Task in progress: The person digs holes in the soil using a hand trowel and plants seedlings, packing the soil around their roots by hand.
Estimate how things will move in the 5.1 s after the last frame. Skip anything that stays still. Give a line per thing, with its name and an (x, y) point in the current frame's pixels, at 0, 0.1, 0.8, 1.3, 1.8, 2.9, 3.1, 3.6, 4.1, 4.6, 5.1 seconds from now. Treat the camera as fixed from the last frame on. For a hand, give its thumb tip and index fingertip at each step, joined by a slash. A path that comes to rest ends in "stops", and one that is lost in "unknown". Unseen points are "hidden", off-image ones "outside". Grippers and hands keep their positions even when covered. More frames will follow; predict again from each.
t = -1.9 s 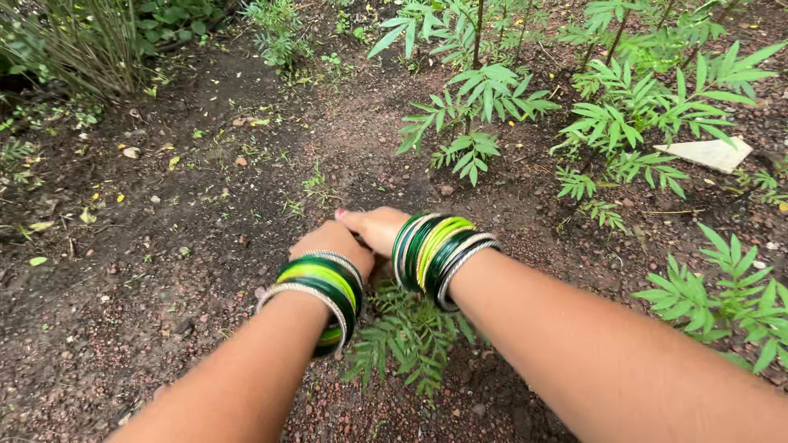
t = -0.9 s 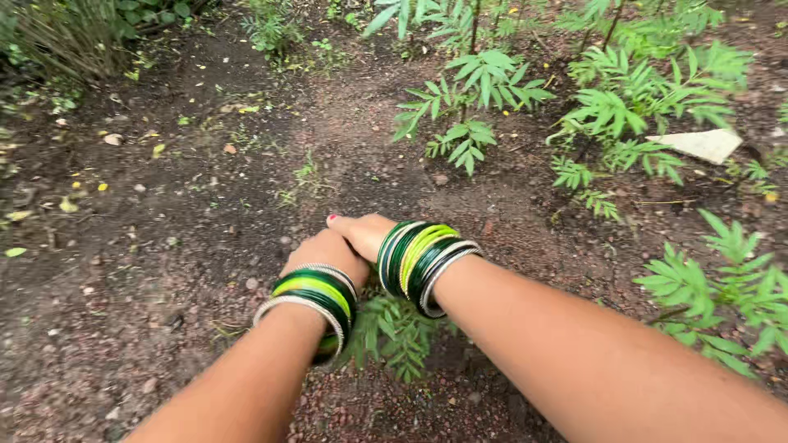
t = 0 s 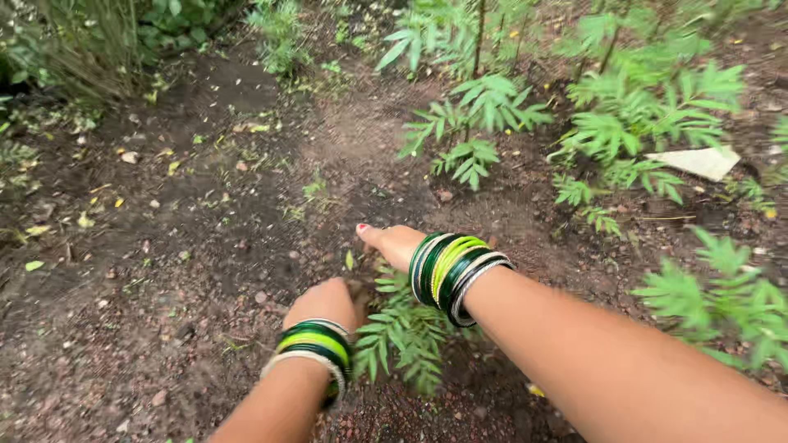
rusty hand trowel with wooden handle: (355, 293) (344, 280) (357, 299) (257, 323) (266, 330) stops
left hand: (357, 295)/(348, 290) (356, 294)/(333, 287) (358, 308)/(353, 310) (298, 337)/(259, 329) (353, 262)/(343, 251) (384, 272)/(360, 241) (388, 274)/(360, 240) (394, 276)/(365, 244) (399, 272)/(371, 244) (380, 289)/(371, 249) (385, 311)/(395, 292)
right hand: (359, 226)/(367, 251) (363, 219)/(372, 245) (386, 219)/(403, 238) (374, 229)/(385, 232) (404, 238)/(410, 225) (369, 245)/(363, 225) (368, 243)/(364, 223) (375, 244)/(368, 224) (390, 253)/(378, 228) (405, 258)/(391, 235) (411, 272)/(402, 252)

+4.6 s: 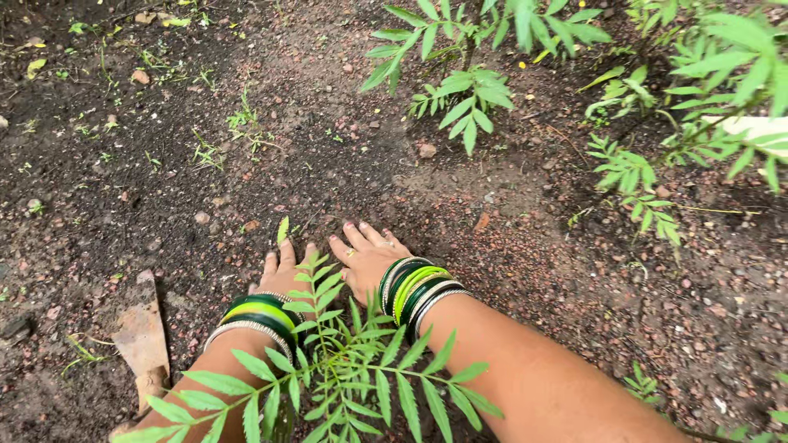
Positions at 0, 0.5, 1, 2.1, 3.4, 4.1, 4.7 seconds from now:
left hand: (312, 305)/(308, 246) (318, 331)/(335, 304) (300, 278)/(299, 240) (351, 258)/(344, 219) (369, 228)/(363, 184) (371, 274)/(377, 254) (339, 292)/(333, 275)
right hand: (346, 274)/(332, 237) (354, 291)/(348, 257) (358, 267)/(357, 244) (361, 262)/(373, 226) (388, 261)/(406, 228) (394, 278)/(400, 254) (405, 296)/(409, 280)

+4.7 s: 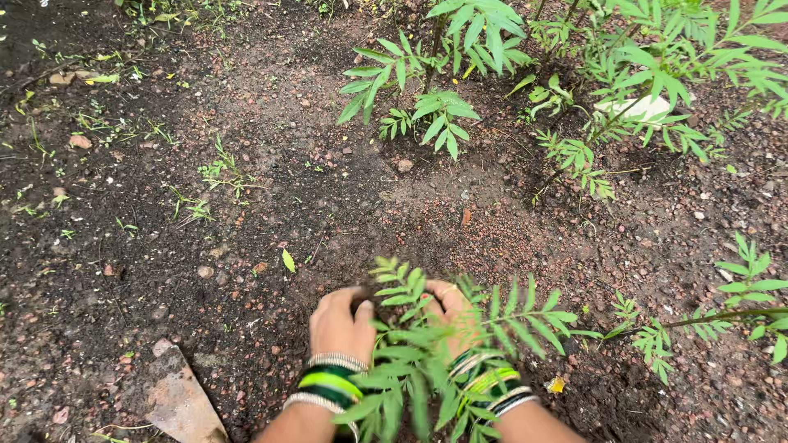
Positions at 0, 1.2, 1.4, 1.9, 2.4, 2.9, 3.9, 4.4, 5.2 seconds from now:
left hand: (362, 306)/(350, 291) (365, 337)/(353, 303) (389, 368)/(366, 301) (402, 330)/(382, 281) (405, 343)/(386, 289) (388, 341)/(384, 314) (374, 305)/(381, 276) (378, 308)/(379, 285) (385, 346)/(378, 286)
right hand: (425, 294)/(423, 279) (433, 335)/(425, 292) (419, 346)/(419, 295) (404, 296)/(421, 267) (422, 357)/(445, 292) (426, 348)/(451, 299) (410, 292)/(402, 277) (404, 295)/(397, 285) (418, 335)/(421, 290)

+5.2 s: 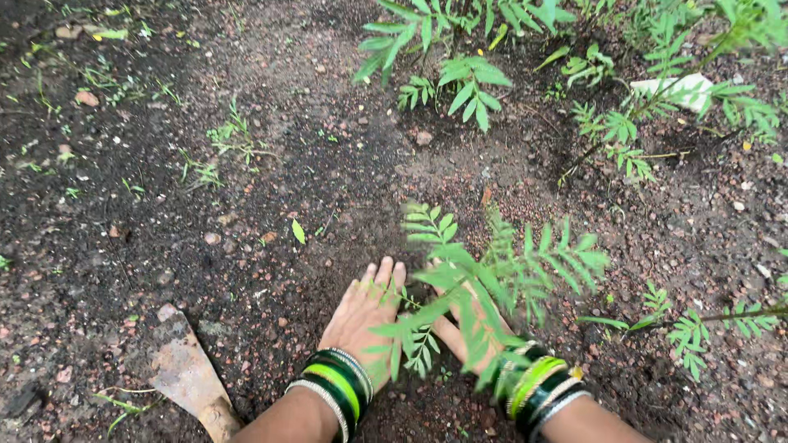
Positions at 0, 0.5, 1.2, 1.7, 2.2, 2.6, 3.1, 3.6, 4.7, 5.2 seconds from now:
left hand: (400, 333)/(396, 271) (390, 279)/(391, 254) (397, 334)/(373, 295) (381, 342)/(386, 311) (413, 288)/(411, 266) (404, 301)/(397, 263) (399, 331)/(390, 271) (408, 327)/(397, 274) (413, 279)/(418, 259) (367, 270)/(364, 254)
right hand: (434, 324)/(439, 279) (446, 281)/(436, 251) (451, 307)/(449, 279) (450, 293)/(444, 268) (424, 293)/(419, 263) (442, 290)/(441, 266) (436, 331)/(433, 290) (424, 331)/(438, 276) (461, 245)/(437, 235) (472, 258)/(440, 246)

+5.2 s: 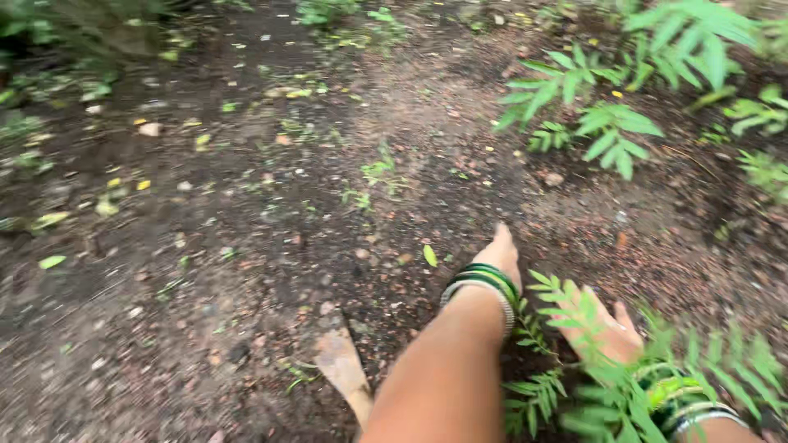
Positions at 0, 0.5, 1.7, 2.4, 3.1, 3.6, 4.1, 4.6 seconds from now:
rusty hand trowel with wooden handle: (345, 368) (345, 368) (353, 366) (600, 251) (658, 263) outside outside outside
left hand: (512, 300)/(507, 285) (529, 303)/(524, 281) (407, 389)/(366, 356) (565, 200)/(562, 197) (643, 231)/(631, 226) outside outside outside
right hand: (622, 302)/(580, 285) (560, 326)/(563, 293) (442, 241)/(453, 201) (560, 213)/(554, 203) (669, 261)/(632, 243) outside outside outside

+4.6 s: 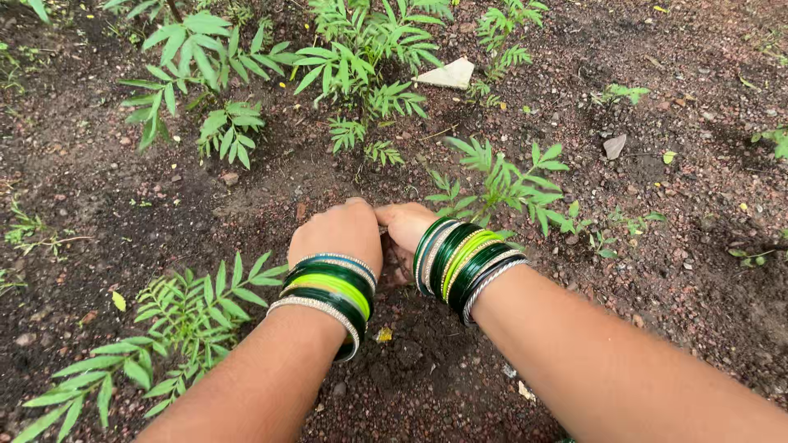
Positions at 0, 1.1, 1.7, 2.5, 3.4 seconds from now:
rusty hand trowel with wooden handle: (392, 258) hidden hidden (382, 240) (386, 245)
left hand: (356, 225)/(351, 225) (374, 239)/(368, 232) (374, 230)/(369, 229) (355, 230)/(350, 224) (361, 235)/(356, 225)
right hand: (369, 211)/(357, 229) (380, 217)/(366, 210) (378, 209)/(361, 204) (370, 193)/(351, 207) (374, 206)/(355, 202)

